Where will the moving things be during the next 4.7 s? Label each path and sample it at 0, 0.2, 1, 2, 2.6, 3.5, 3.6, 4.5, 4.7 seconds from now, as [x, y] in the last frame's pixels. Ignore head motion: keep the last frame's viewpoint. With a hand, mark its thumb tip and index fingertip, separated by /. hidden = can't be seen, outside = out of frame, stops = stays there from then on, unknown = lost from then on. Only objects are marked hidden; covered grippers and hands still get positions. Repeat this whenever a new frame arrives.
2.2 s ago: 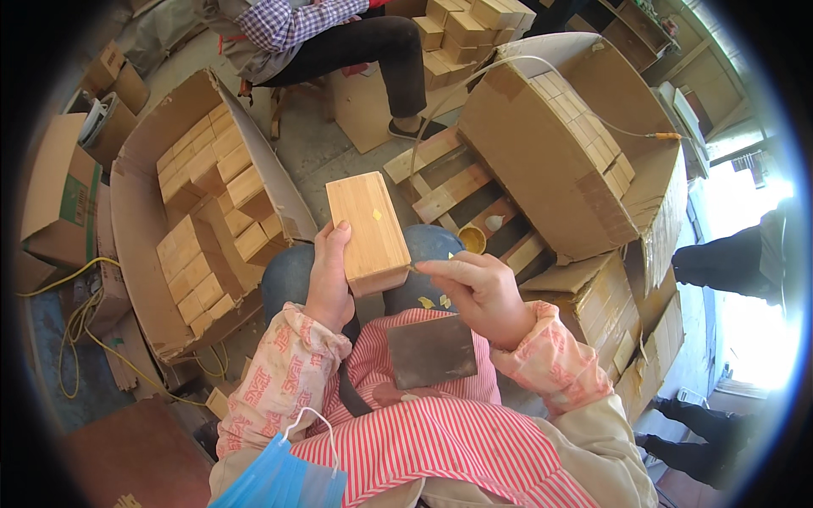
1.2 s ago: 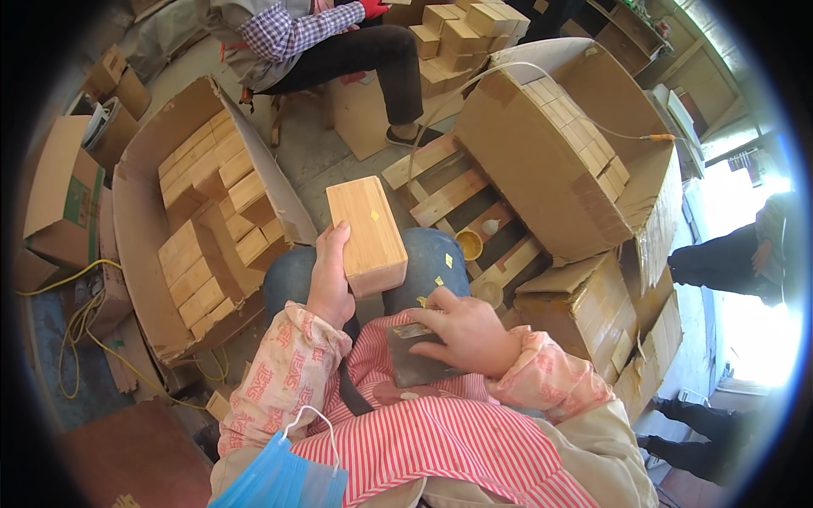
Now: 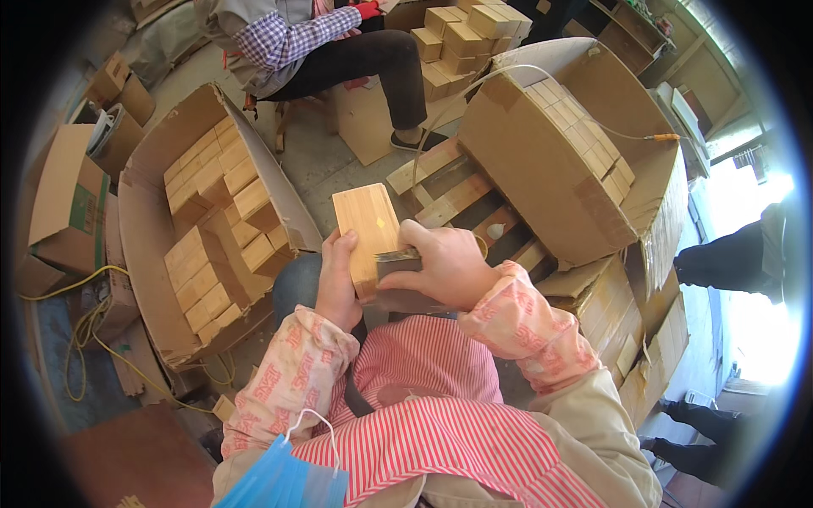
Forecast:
bamboo box: [367, 237] [371, 242] [372, 240] [372, 241] [378, 251] [383, 272] stops
gray sandpaper pad: [417, 287] [470, 283] [428, 296] [436, 288] [431, 349] stops
small metal scraper blade: [398, 255] [474, 238] [426, 243] [430, 254] [457, 281] [437, 272] [426, 272] [422, 281] [420, 265]
left hand: [345, 232]/[360, 226] [344, 236]/[350, 227] [351, 239]/[349, 224] [344, 234]/[350, 219] [356, 256]/[346, 222] [361, 271]/[355, 239] stops
right hand: [391, 283]/[416, 250] [445, 267]/[448, 254] [403, 269]/[412, 268] [402, 287]/[428, 263] [435, 304]/[439, 288] [443, 289]/[434, 262] [438, 288]/[426, 263] [430, 292]/[419, 276] [429, 280]/[419, 265]

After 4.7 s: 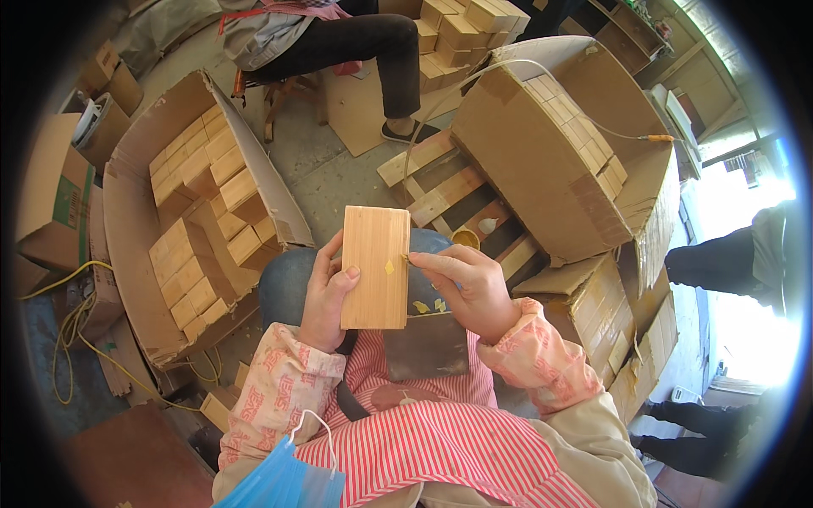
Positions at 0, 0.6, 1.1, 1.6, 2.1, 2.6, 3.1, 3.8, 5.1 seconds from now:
gray sandpaper pad: [426, 347] [426, 347] [426, 347] [426, 347] [426, 347] [426, 347] [426, 347] [426, 347] [427, 305]
small metal scraper blade: [417, 260] [420, 256] [415, 277] [423, 266] [443, 268] [405, 256] [391, 253] [446, 267] hidden
right hand: [426, 276]/[416, 260] [425, 263]/[418, 260] [421, 282]/[415, 271] [427, 272]/[417, 262] [431, 280]/[424, 261] [409, 274]/[403, 259] [397, 263]/[405, 253] [439, 283]/[451, 275] [415, 333]/[393, 291]

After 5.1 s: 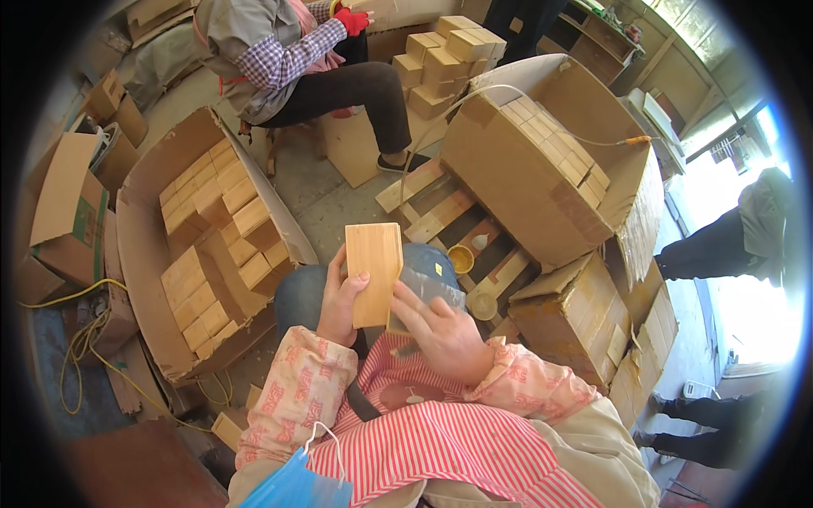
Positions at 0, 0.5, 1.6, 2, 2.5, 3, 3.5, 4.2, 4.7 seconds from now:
bamboo box: [375, 273] [372, 270] [374, 275] [373, 276] [372, 276] [372, 273] [355, 270] [361, 265] [363, 289]
gray sandpaper pad: [426, 302] [417, 278] [438, 287] [410, 277] [413, 300] [408, 276] [443, 323] [445, 307] [446, 295]
small metal scraper blade: hidden hidden hidden hidden hidden hidden [446, 285] [424, 271] [408, 260]
left hand: [362, 275]/[350, 244] [363, 276]/[348, 244] [362, 278]/[347, 243] [362, 277]/[343, 243] [360, 277]/[344, 243] [360, 277]/[345, 243] [343, 278]/[328, 232] [364, 310]/[307, 218] [312, 262]/[324, 220]
right hand: [418, 331]/[396, 292] [406, 316]/[395, 262] [435, 264]/[428, 261] [393, 260]/[403, 258] [390, 276]/[403, 270] [390, 265]/[404, 259] [431, 314]/[436, 279] [397, 253]/[381, 284] [388, 262]/[367, 243]

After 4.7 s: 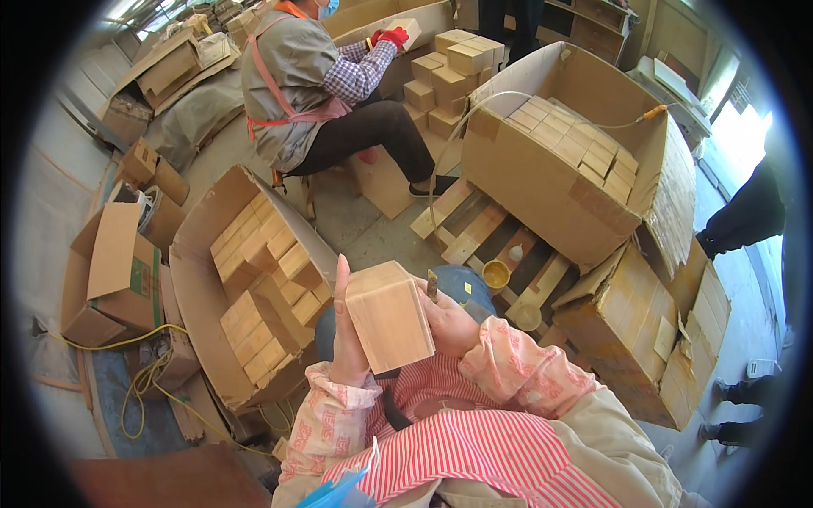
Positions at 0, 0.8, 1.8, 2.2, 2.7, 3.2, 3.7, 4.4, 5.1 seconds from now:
bamboo box: [389, 316] [378, 306] [242, 365] [264, 387] hidden hidden hidden hidden hidden
bamboo box: [259, 251] [259, 251] [259, 251] [259, 251] [259, 251] [250, 263] [263, 277] [350, 297] [354, 303]
small metal scraper blade: [432, 284] [428, 318] [420, 301] [418, 305] [408, 314] [405, 317] [403, 318] [417, 291] [431, 279]
left hand: [332, 299]/[346, 259] [382, 338]/[348, 281] [242, 382]/[226, 356] [254, 406]/[248, 382] [260, 276]/[243, 256] [253, 276]/[235, 264] [240, 298]/[248, 291] [336, 334]/[318, 310] [329, 341]/[321, 318]
right hand: [411, 289]/[394, 273] [388, 355]/[409, 275] [399, 320]/[390, 286] [397, 322]/[389, 295] [391, 330]/[385, 311] [384, 331]/[380, 316] [379, 325]/[377, 316] [386, 301]/[389, 268] [398, 283]/[404, 280]

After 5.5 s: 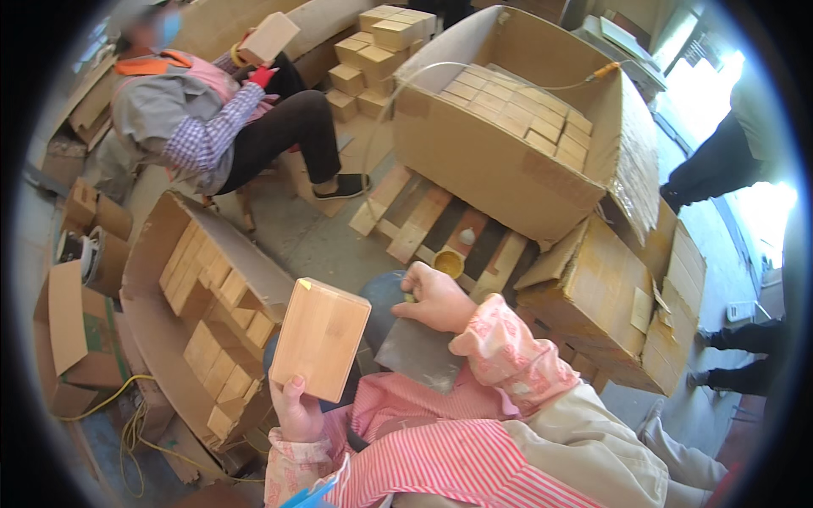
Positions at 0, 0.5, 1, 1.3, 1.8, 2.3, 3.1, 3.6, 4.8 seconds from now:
bamboo box: [320, 339] [340, 329] [342, 326] [359, 332] stops
small metal scraper blade: [412, 296] [458, 281] [506, 265] [491, 339] [474, 343] [472, 342] [473, 341] [474, 341] [471, 310]
small white glue bottle: [466, 236] [466, 236] [477, 261] [451, 350] [434, 355] [434, 355] [434, 356] [434, 356] [444, 310]
left hand: [297, 379]/[291, 350] [310, 370]/[304, 343] [313, 364]/[311, 343] [326, 364]/[328, 344] stops
right hand: [397, 305]/[410, 295] [469, 248]/[479, 235] [474, 272]/[480, 265] [457, 363]/[451, 343] [440, 366]/[434, 352] [438, 365]/[434, 353] [437, 363]/[435, 357] [437, 365]/[436, 357] [421, 324]/[435, 309]

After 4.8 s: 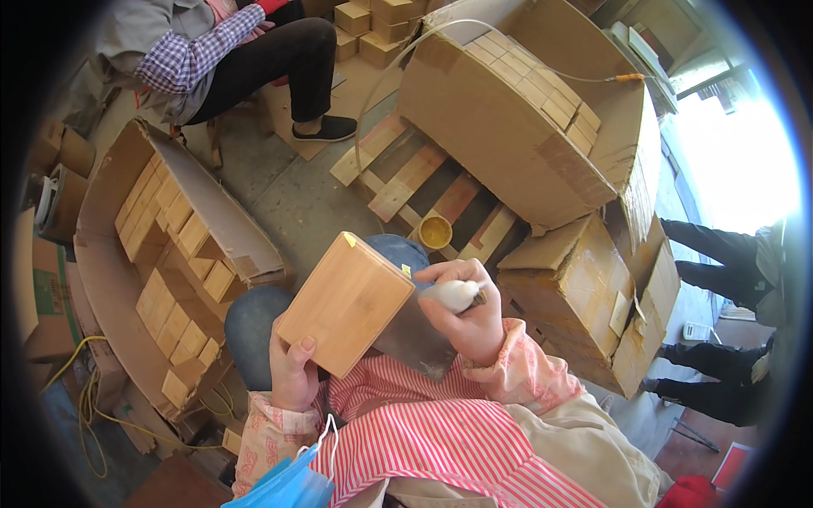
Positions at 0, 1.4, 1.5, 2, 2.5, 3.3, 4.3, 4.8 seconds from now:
small metal scraper blade: [480, 297] [470, 272] [470, 272] [472, 273] [470, 268] stops
small white glue bottle: [453, 295] [449, 278] stops
right hand: [421, 305]/[439, 290] [415, 292]/[413, 283] stops

